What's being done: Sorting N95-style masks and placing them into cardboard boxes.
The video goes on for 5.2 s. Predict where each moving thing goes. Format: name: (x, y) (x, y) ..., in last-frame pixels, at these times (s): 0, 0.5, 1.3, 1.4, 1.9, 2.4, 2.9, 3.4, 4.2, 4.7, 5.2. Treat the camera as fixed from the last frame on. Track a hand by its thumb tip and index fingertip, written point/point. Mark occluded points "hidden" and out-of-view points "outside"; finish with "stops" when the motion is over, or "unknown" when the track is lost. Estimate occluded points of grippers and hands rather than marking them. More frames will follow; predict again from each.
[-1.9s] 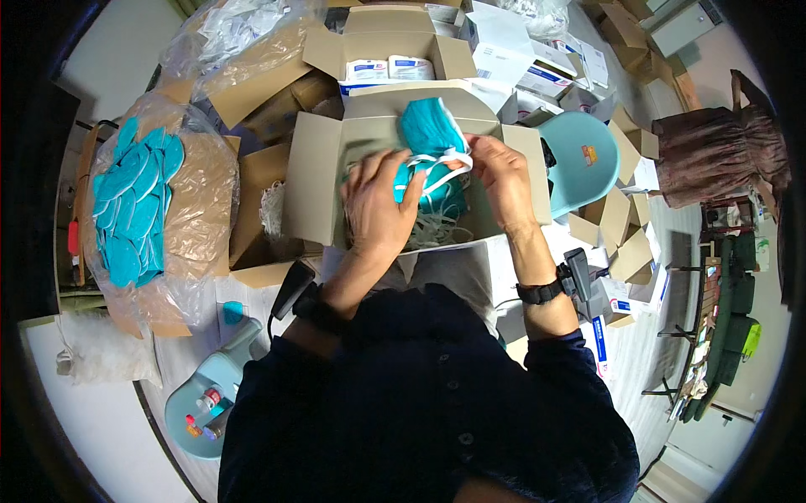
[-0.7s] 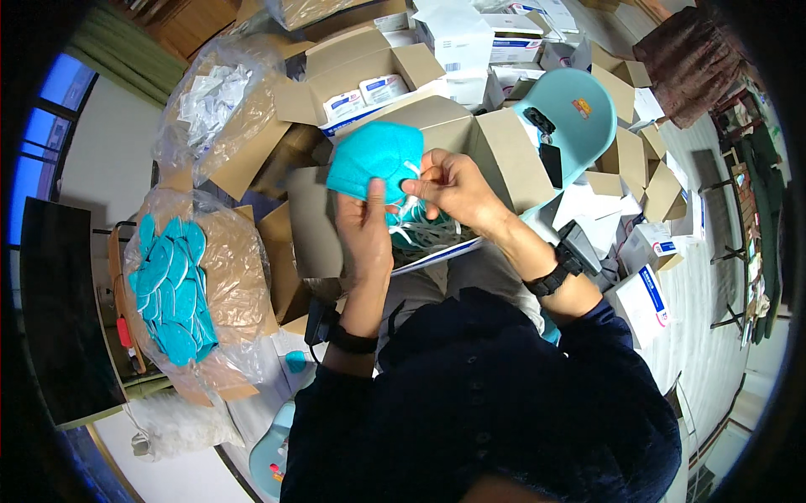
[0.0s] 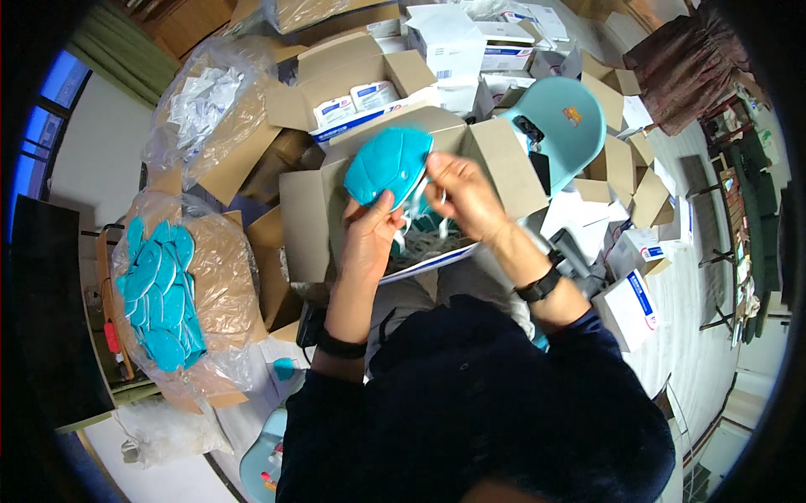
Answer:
bunch of teal masks: (388, 165) (407, 191) (355, 210) (349, 197) (347, 176) (358, 184) (372, 178) (397, 235) (413, 244) (413, 219) (368, 177)
left hand: (387, 190)/(387, 177) (406, 211)/(397, 198) (363, 203)/(358, 202) (360, 202)/(355, 195) (360, 192)/(353, 183) (370, 195)/(362, 189) (344, 202)/(338, 189) (395, 211)/(378, 189) (401, 202)/(395, 197) (391, 206)/(385, 209) (371, 181)/(362, 165)
right hand: (431, 158)/(421, 178) (398, 193)/(412, 202) (381, 228)/(393, 218) (387, 235)/(393, 232) (397, 204)/(406, 173) (408, 156)/(424, 166) (425, 177)/(420, 165) (412, 172)/(411, 169) (403, 189)/(422, 182) (470, 81)/(480, 93) (394, 189)/(402, 170)

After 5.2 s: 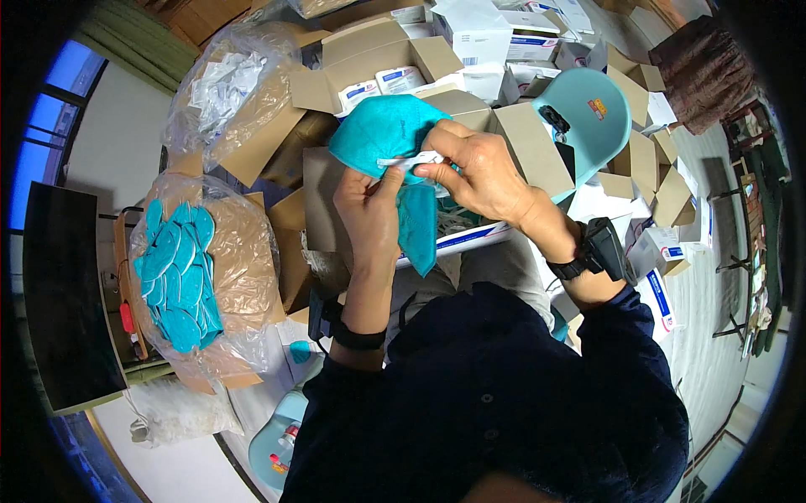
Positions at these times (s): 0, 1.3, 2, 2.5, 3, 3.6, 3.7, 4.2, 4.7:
bunch of teal masks: (397, 157) (343, 198) (426, 235) (425, 229) (435, 237) (426, 246) (426, 245) (427, 254) (366, 173)
bunch of white elastic straps: (422, 160) hidden (440, 148) (434, 162) (458, 159) (432, 186) (434, 187) (441, 164) (458, 142)
left hand: (400, 161)/(391, 145) (320, 139)/(341, 141) (424, 189)/(415, 183) (413, 178)/(403, 191) (426, 222)/(442, 213) (414, 226)/(419, 224) (412, 227)/(419, 224) (418, 226)/(418, 227) (340, 184)/(342, 170)
right hand: (424, 170)/(432, 152) (452, 174)/(444, 164) (455, 151)/(434, 142) (440, 164)/(434, 146) (445, 172)/(442, 183) (427, 215)/(426, 216) (422, 222)/(419, 217) (429, 171)/(430, 177) (446, 139)/(429, 137)

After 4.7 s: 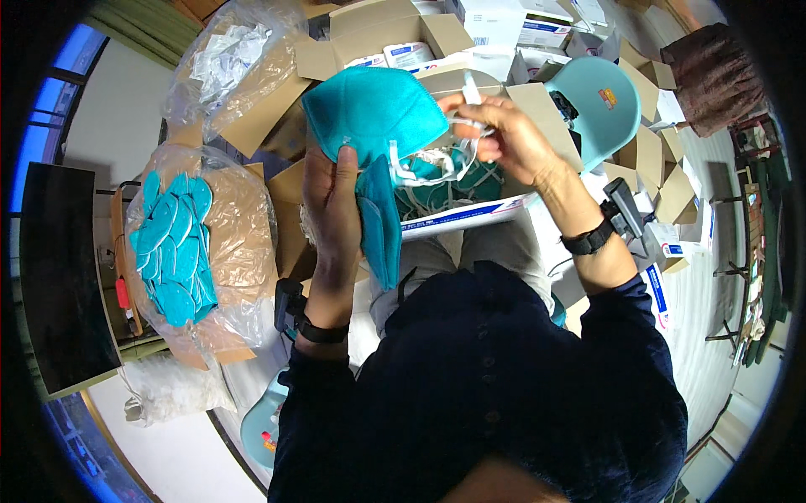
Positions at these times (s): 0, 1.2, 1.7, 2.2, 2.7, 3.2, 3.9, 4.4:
bunch of teal masks: (375, 138) (364, 148) (392, 199) (447, 208) (445, 206) (431, 208) (409, 129) (431, 141)
bunch of white elastic straps: (471, 113) (425, 131) (428, 152) (466, 107) (501, 101) (483, 149) (492, 107) (464, 126)
left hand: (348, 148)/(350, 135) (312, 127)/(330, 125) (380, 140)/(382, 134) (445, 147)/(426, 153) (429, 161)/(433, 151) (435, 160)/(437, 149) (399, 126)/(402, 121) (422, 127)/(413, 113)
right hand: (460, 109)/(441, 107) (431, 150)/(438, 149) (447, 159)/(428, 148) (447, 112)/(451, 99) (505, 94)/(501, 94) (464, 162)/(467, 163) (459, 103)/(468, 98) (455, 128)/(457, 118)

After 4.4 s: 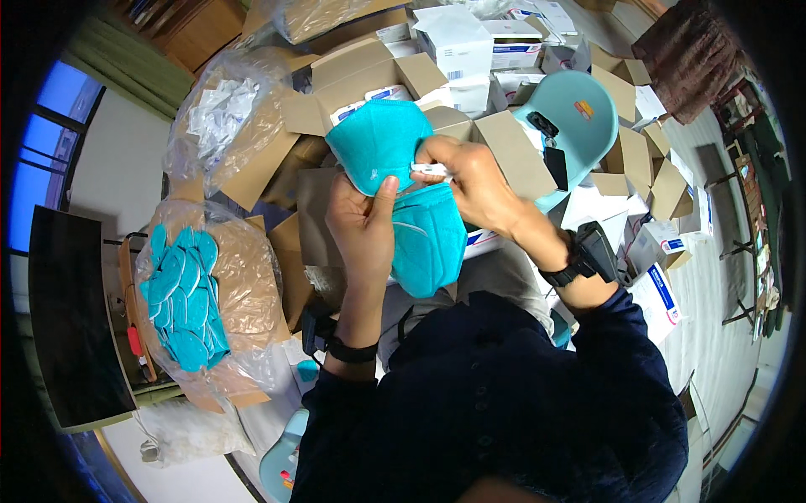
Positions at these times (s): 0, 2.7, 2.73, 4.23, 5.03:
bunch of teal masks: (403, 189) (158, 260) (148, 272) hidden hidden
bunch of teal masks: hidden hidden hidden (397, 223) (408, 169)
bunch of white elastic straps: (432, 170) (433, 148) (428, 148) (298, 267) hidden
left hand: (392, 178)/(383, 165) (164, 262)/(179, 266) (154, 267)/(169, 269) (295, 272)/(284, 263) (413, 183)/(399, 163)
right hand: (424, 173)/(424, 163) (412, 144)/(433, 173) (406, 145)/(431, 173) (403, 215)/(373, 204) (414, 145)/(398, 139)

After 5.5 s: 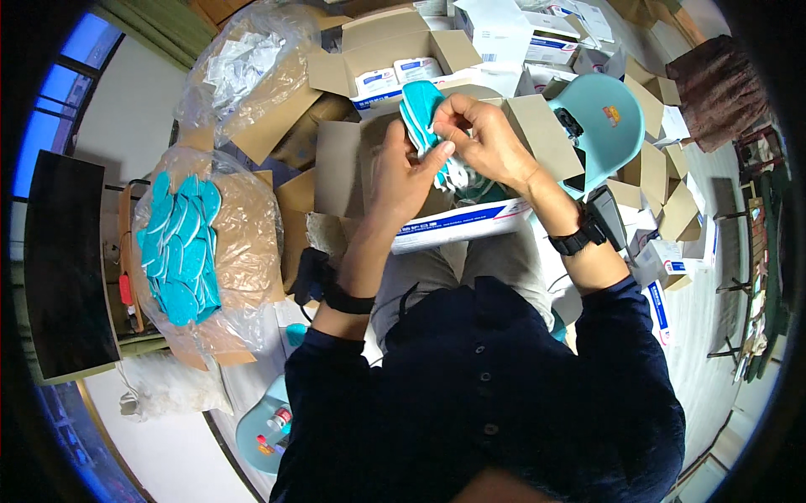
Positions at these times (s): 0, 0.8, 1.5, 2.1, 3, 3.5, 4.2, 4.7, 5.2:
bunch of teal masks: (424, 116) (408, 104) (388, 104) (438, 126) (454, 132) (451, 220) (461, 279) (439, 210) (417, 173)
bunch of white elastic straps: hidden hidden hidden hidden hidden hidden (455, 234) (497, 154) (446, 181)
left hand: (435, 139)/(429, 126) (396, 126)/(388, 126) (381, 127)/(352, 85) (420, 133)/(418, 114) (438, 117)/(438, 117) (448, 193)/(445, 189) (442, 260)/(445, 265) (414, 202)/(414, 196) (417, 176)/(406, 170)
right hand: (439, 130)/(446, 126) (465, 99)/(473, 96) (499, 99)/(498, 90) (470, 125)/(458, 108) (476, 80)/(484, 92) (444, 196)/(453, 185) (448, 249)/(457, 239) (492, 131)/(490, 148) (442, 187)/(454, 178)

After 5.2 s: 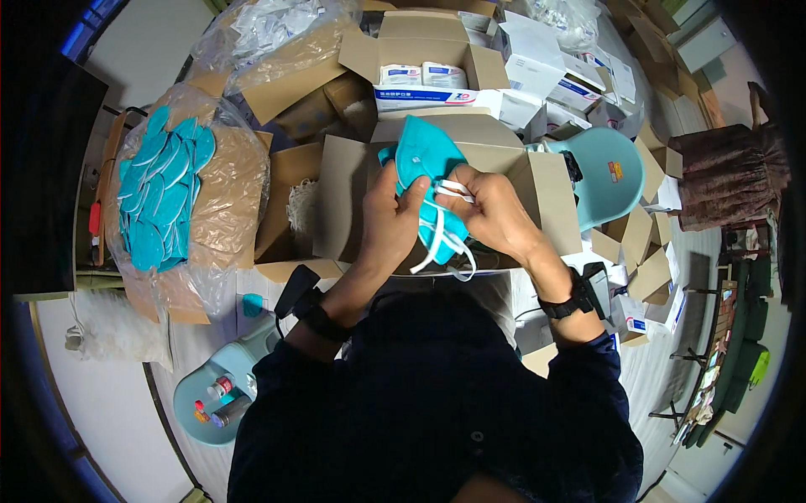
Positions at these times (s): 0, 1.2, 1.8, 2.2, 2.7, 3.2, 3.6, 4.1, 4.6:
bunch of teal masks: (428, 176) (414, 150) (451, 176) (441, 229) (427, 240) (449, 228) (460, 237) (404, 220) (387, 208)
bunch of white elastic straps: (453, 191) (518, 186) (483, 188) (499, 145) (459, 179) (537, 135) (488, 186) (512, 175) (460, 182)
left hand: (427, 179)/(418, 170) (371, 146)/(368, 143) (461, 178)/(455, 181) (457, 194)/(433, 211) (447, 204)/(445, 199) (461, 226)/(453, 217) (450, 218)/(454, 208) (394, 190)/(409, 171) (396, 155)/(402, 169)
right hand: (448, 196)/(461, 190) (512, 168)/(506, 190) (478, 186)/(472, 206) (498, 139)/(507, 153) (445, 183)/(454, 178) (534, 124)/(531, 125) (475, 207)/(479, 211) (494, 188)/(494, 163) (439, 196)/(438, 163)

